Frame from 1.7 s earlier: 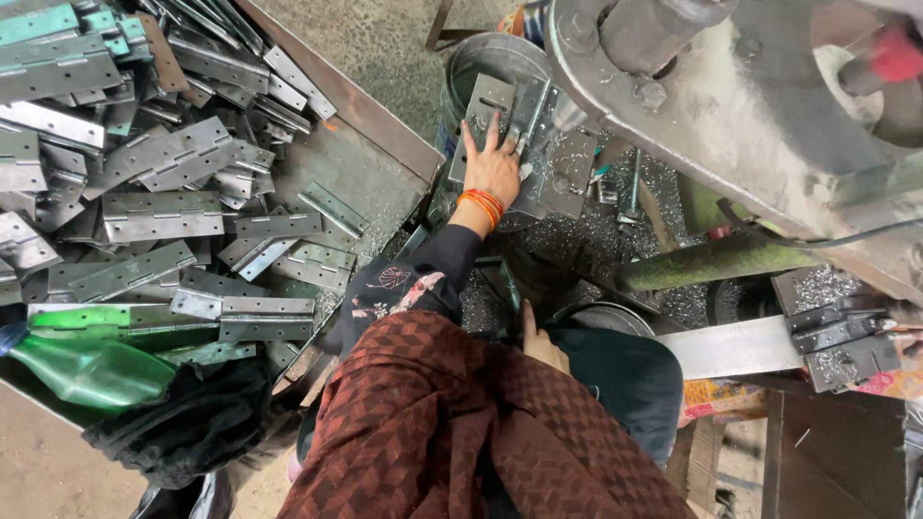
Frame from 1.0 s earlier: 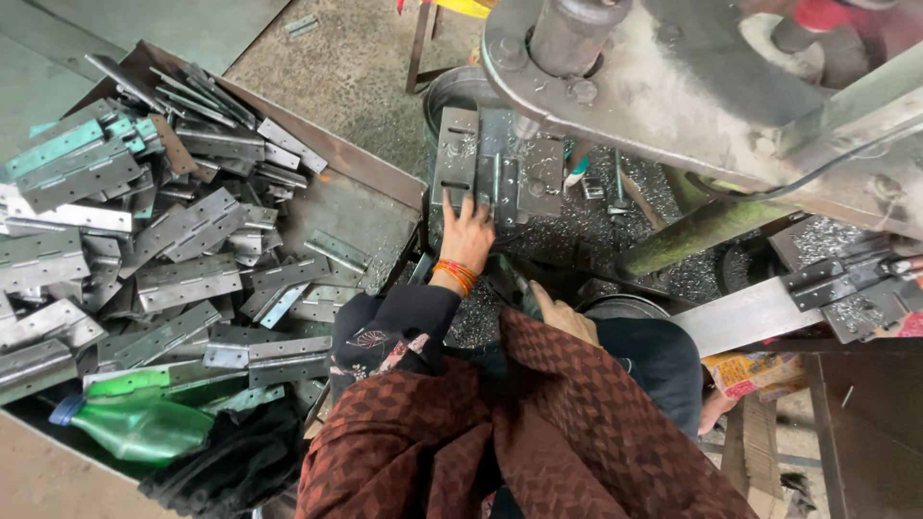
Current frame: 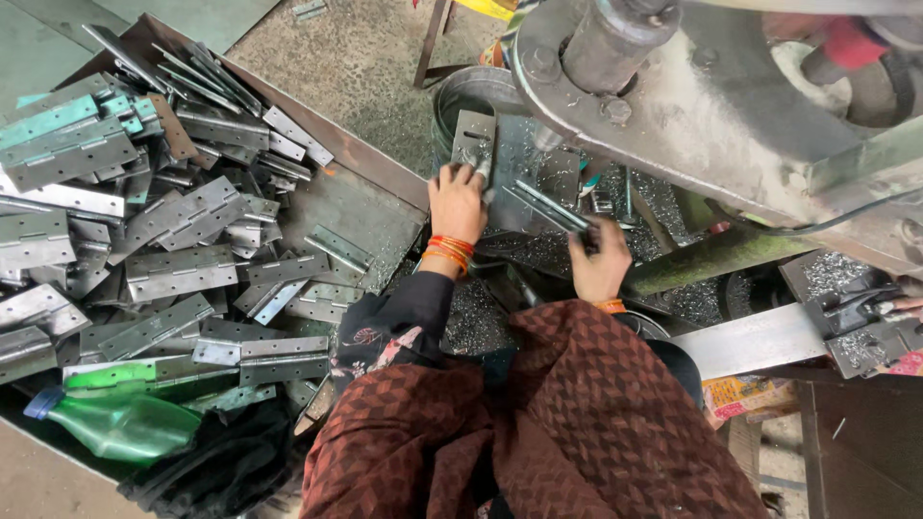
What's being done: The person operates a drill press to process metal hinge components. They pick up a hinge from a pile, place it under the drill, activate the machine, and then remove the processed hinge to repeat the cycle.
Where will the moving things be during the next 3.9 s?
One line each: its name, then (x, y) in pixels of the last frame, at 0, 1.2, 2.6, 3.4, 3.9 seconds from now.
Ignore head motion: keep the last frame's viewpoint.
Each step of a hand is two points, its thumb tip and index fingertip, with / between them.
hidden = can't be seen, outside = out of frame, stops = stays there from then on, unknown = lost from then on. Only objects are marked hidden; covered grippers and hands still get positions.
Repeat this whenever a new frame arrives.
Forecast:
steel butt hinge: (548, 208) (515, 180) (518, 161) (518, 153) (522, 153)
left hand: (485, 198)/(485, 177) (497, 218)/(498, 207) (514, 196)/(505, 190) (511, 190)/(508, 185) (515, 202)/(509, 189)
right hand: (573, 234)/(587, 220) (522, 331)/(539, 290) (522, 320)/(539, 290) (519, 334)/(538, 296) (523, 328)/(541, 294)

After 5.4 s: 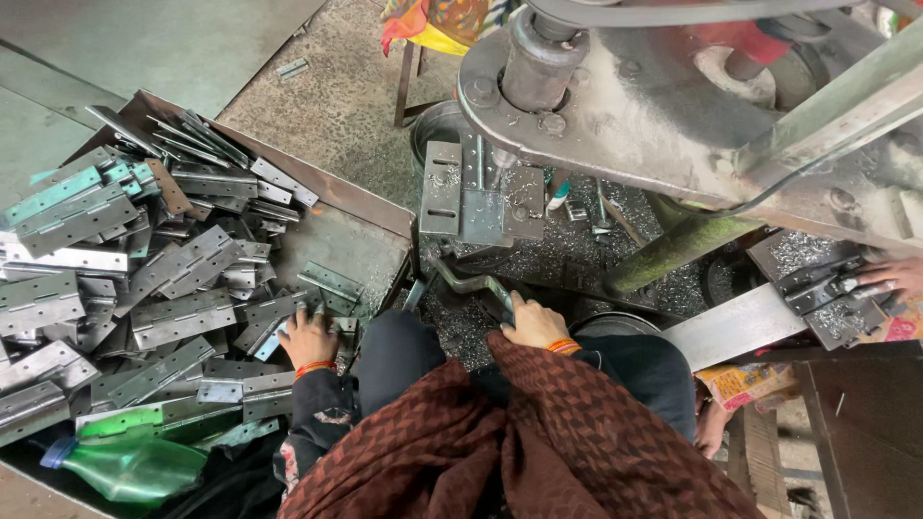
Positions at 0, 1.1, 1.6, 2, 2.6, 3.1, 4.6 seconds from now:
steel butt hinge: (284, 301) (314, 297) (308, 295) (403, 225) (482, 212) (481, 214) (484, 205)
bent metal drill press lever: (483, 283) (485, 284) (484, 284) (484, 282) (490, 290) (496, 296) (500, 309)
left hand: (332, 330)/(318, 307) (326, 313)/(317, 295) (298, 305)/(290, 282) (382, 237)/(384, 218) (482, 239)/(478, 227) (495, 285)/(495, 238) (482, 240)/(479, 225)
right hand: (504, 329)/(518, 293) (503, 330)/(516, 294) (503, 329)/(515, 293) (502, 329)/(514, 296) (503, 328)/(514, 294) (504, 330)/(517, 295) (503, 351)/(519, 317)

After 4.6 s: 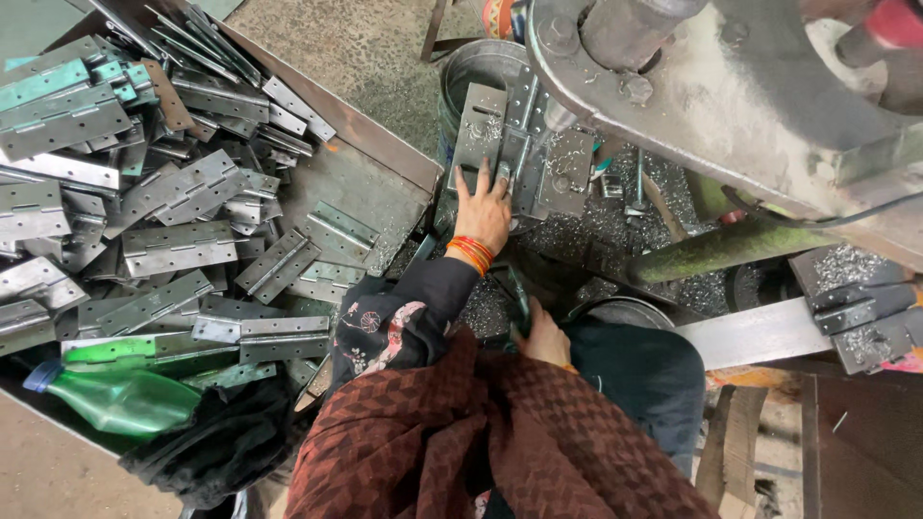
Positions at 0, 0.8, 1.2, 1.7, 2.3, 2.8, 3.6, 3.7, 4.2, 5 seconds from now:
steel butt hinge: (518, 169) (509, 141) (521, 132) (517, 137) (529, 117) (516, 178) (523, 206) (517, 201) (540, 186) (515, 176)
bent metal drill press lever: (513, 281) (510, 267) (513, 269) (517, 269) (514, 275) (513, 263) (500, 258) (500, 256) (506, 247) (512, 282)
left hand: (504, 205)/(502, 188) (508, 181)/(502, 172) (518, 169)/(513, 161) (507, 187)/(501, 173) (515, 164)/(513, 150) (500, 224)/(490, 223) (484, 218)/(490, 198) (488, 213)/(489, 194) (488, 171)/(474, 137) (508, 218)/(505, 189)
right hand: (511, 326)/(532, 292) (516, 321)/(537, 283) (517, 322)/(536, 284) (518, 313)/(536, 283) (515, 329)/(535, 292) (515, 312)/(536, 279) (503, 300)/(524, 264) (516, 278)/(539, 242) (557, 225)/(560, 205) (512, 332)/(535, 298)

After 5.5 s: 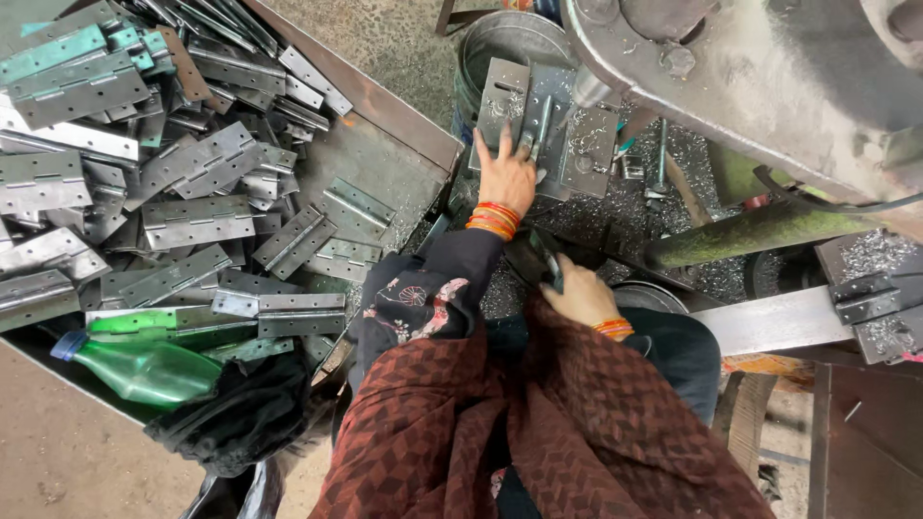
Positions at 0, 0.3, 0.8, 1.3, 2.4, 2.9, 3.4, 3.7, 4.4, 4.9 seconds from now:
steel butt hinge: (542, 130) (537, 136) (541, 112) (537, 110) (543, 103) (557, 106) stops
steel butt hinge: (294, 241) (294, 241) (294, 241) (294, 241) (294, 241) (294, 241) (294, 241) (306, 251) (378, 173) (531, 170)
bent metal drill press lever: (539, 248) (527, 264) (524, 260) (530, 254) (526, 261) (520, 246) (509, 227) (511, 228) (511, 232) (521, 234)
left hand: (533, 169)/(526, 162) (526, 177)/(520, 165) (533, 151)/(530, 138) (528, 162)/(523, 149) (525, 156)/(520, 148) (510, 164)/(497, 134) (303, 245)/(274, 218) (299, 261)/(274, 231) (346, 189)/(327, 158) (497, 157)/(496, 140)
right hand: (544, 288)/(560, 257) (522, 315)/(545, 285) (525, 309)/(545, 272) (534, 294)/(550, 265) (527, 312)/(548, 276) (528, 300)/(548, 264) (524, 285)/(534, 252) stops

